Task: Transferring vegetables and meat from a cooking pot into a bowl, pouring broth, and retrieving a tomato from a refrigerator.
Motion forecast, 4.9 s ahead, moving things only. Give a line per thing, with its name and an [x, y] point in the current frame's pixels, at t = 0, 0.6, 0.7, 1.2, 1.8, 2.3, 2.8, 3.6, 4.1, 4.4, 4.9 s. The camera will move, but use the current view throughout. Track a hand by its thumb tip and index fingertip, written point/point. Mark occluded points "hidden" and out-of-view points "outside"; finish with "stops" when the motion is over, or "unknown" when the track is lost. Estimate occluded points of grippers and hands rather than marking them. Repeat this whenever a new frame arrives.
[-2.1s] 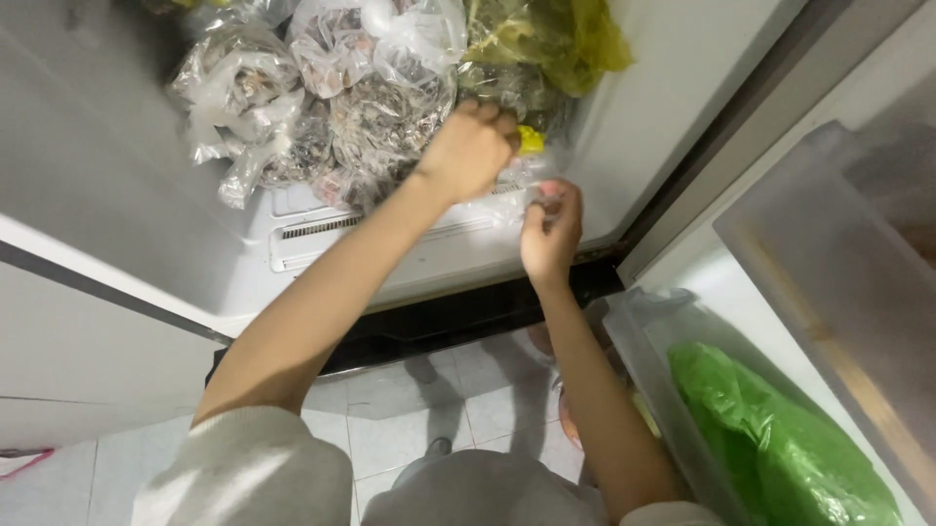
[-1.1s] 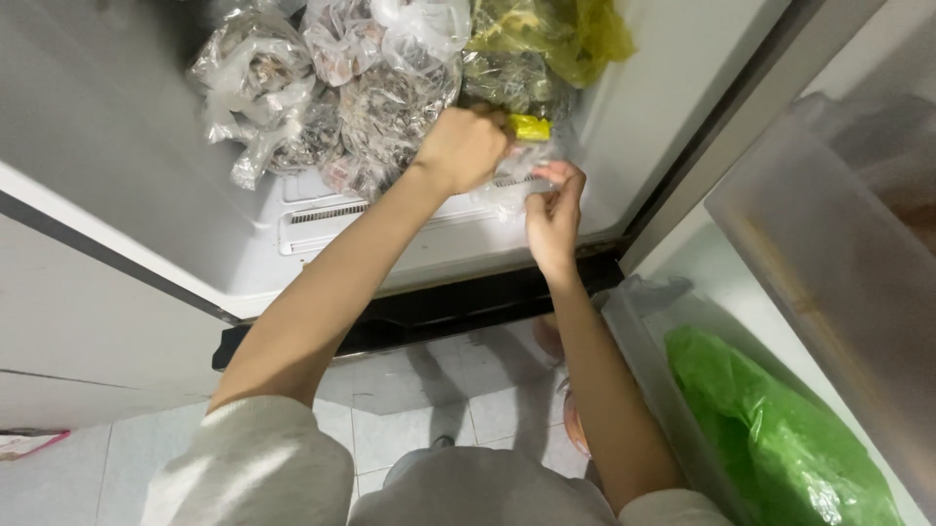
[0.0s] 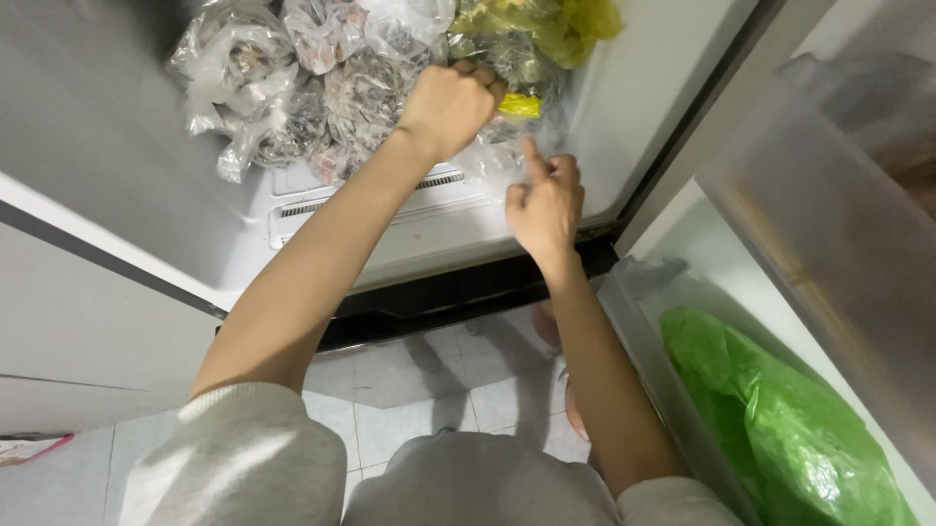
thin clear plastic bag: [500, 158] [517, 182] [515, 181] [512, 183] [498, 174] [494, 187] [485, 186] [472, 158] [474, 144] [482, 136] [477, 135]
food bag with yellow handles: [515, 79] [509, 98] [507, 97] [499, 96] [512, 102] [494, 112] [487, 88] [487, 88] [463, 58] [483, 47] [470, 53]
left hand: [472, 106]/[482, 92] [485, 158]/[485, 123] [472, 143]/[474, 123] [476, 142]/[478, 144] [474, 121]/[472, 122] [459, 144]/[457, 152] [451, 170]/[447, 178] [469, 198]/[460, 199] [475, 157]/[423, 101] [444, 94]/[435, 82] [429, 113]/[431, 74]
right hand: [516, 189]/[517, 144] [516, 167]/[556, 149] [514, 170]/[559, 147] [521, 148]/[544, 145] [527, 149]/[536, 164] [505, 189]/[529, 186] [468, 220]/[496, 188] [495, 203]/[485, 210] [518, 158]/[520, 124] [510, 177]/[513, 131] [477, 181]/[480, 136]

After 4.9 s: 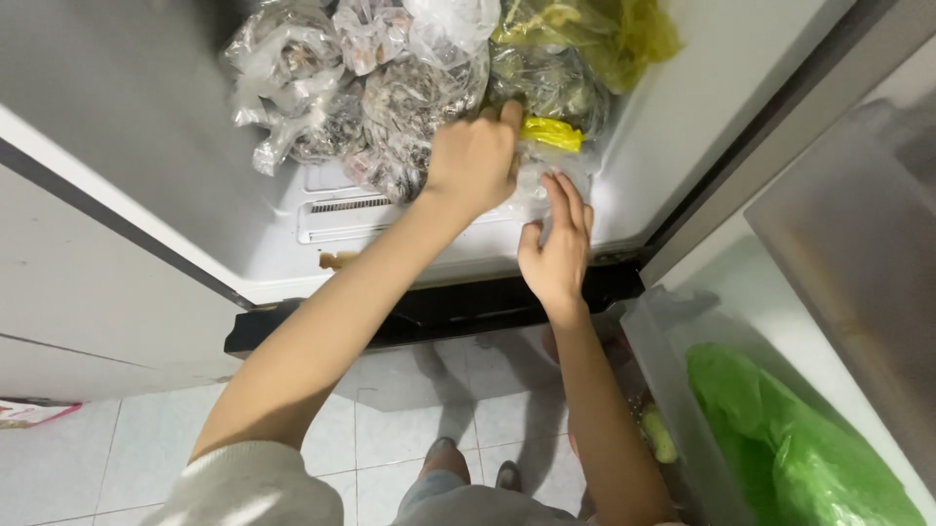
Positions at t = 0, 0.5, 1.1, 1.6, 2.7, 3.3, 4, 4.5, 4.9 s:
thin clear plastic bag: [544, 178] [539, 187] [542, 194] [552, 190] [555, 220] [539, 240] [546, 226] [542, 217] [548, 211]
food bag with yellow handles: [547, 102] [541, 108] [554, 111] [563, 115] [624, 158] stops
left hand: [499, 157]/[504, 120] [530, 174]/[506, 121] [515, 140]/[521, 118] [512, 158]/[520, 120] [548, 235]/[519, 204] [536, 284]/[517, 264] [521, 223]/[524, 232] [517, 217]/[519, 232] [516, 208]/[523, 226]
right hand: [541, 222]/[548, 179] [565, 171]/[554, 153] [563, 198]/[569, 160] [519, 235]/[528, 187] [556, 219]/[549, 212] [553, 207]/[560, 209] [554, 187]/[553, 192] [549, 181]/[547, 186] [556, 170]/[551, 182]

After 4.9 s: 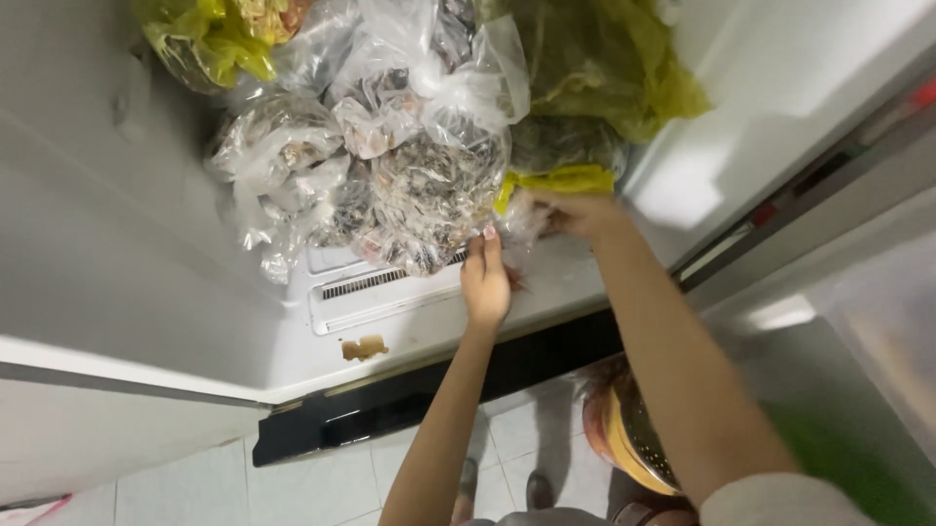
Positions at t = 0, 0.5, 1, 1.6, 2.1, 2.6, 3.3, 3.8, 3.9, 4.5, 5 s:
red tomato: hidden hidden hidden hidden hidden hidden [535, 219] [546, 237] [556, 241] [577, 256] [564, 263]
thin clear plastic bag: [526, 228] [514, 229] [511, 226] [509, 235] [503, 222] [512, 213] [519, 229] [521, 229] [529, 231] [542, 243] [531, 245]
left hand: [490, 231]/[502, 246] [470, 220]/[483, 228] [475, 219]/[487, 230] [471, 221]/[485, 236] [462, 219]/[477, 232] [471, 216]/[484, 227] [483, 220]/[489, 217] [480, 224]/[484, 215] [488, 243]/[486, 224] [530, 283]/[546, 276] [541, 262]/[543, 266]
right hand: [529, 187]/[527, 199] [511, 189]/[508, 180] [501, 216]/[517, 223] [497, 194]/[496, 171] [495, 190]/[495, 168] [495, 184]/[501, 159] [526, 231]/[538, 198] [523, 255]/[551, 222] [532, 255]/[561, 225] [551, 271]/[603, 245] [555, 284]/[621, 252]

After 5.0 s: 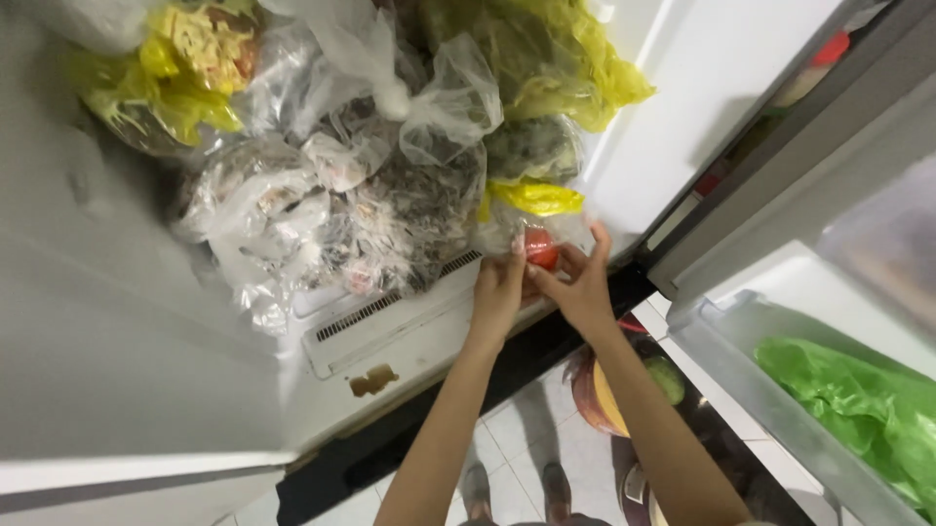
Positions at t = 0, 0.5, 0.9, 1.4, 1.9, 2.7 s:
red tomato: [538, 248] [566, 285] [630, 413] [643, 472] outside [352, 386]
thin clear plastic bag: [529, 237] [541, 244] [667, 274] [667, 274] [667, 274] hidden
refrigerator door: [837, 285] [837, 285] [837, 285] [837, 285] outside [624, 197]
left hand: [519, 252]/[517, 256] [520, 255]/[504, 248] [623, 400]/[626, 390] [634, 465]/[645, 447] [595, 525]/[605, 501] [327, 377]/[369, 367]
right hand: [536, 270]/[587, 226] [566, 310]/[610, 261] [618, 463]/[695, 388] outside outside [500, 435]/[555, 406]

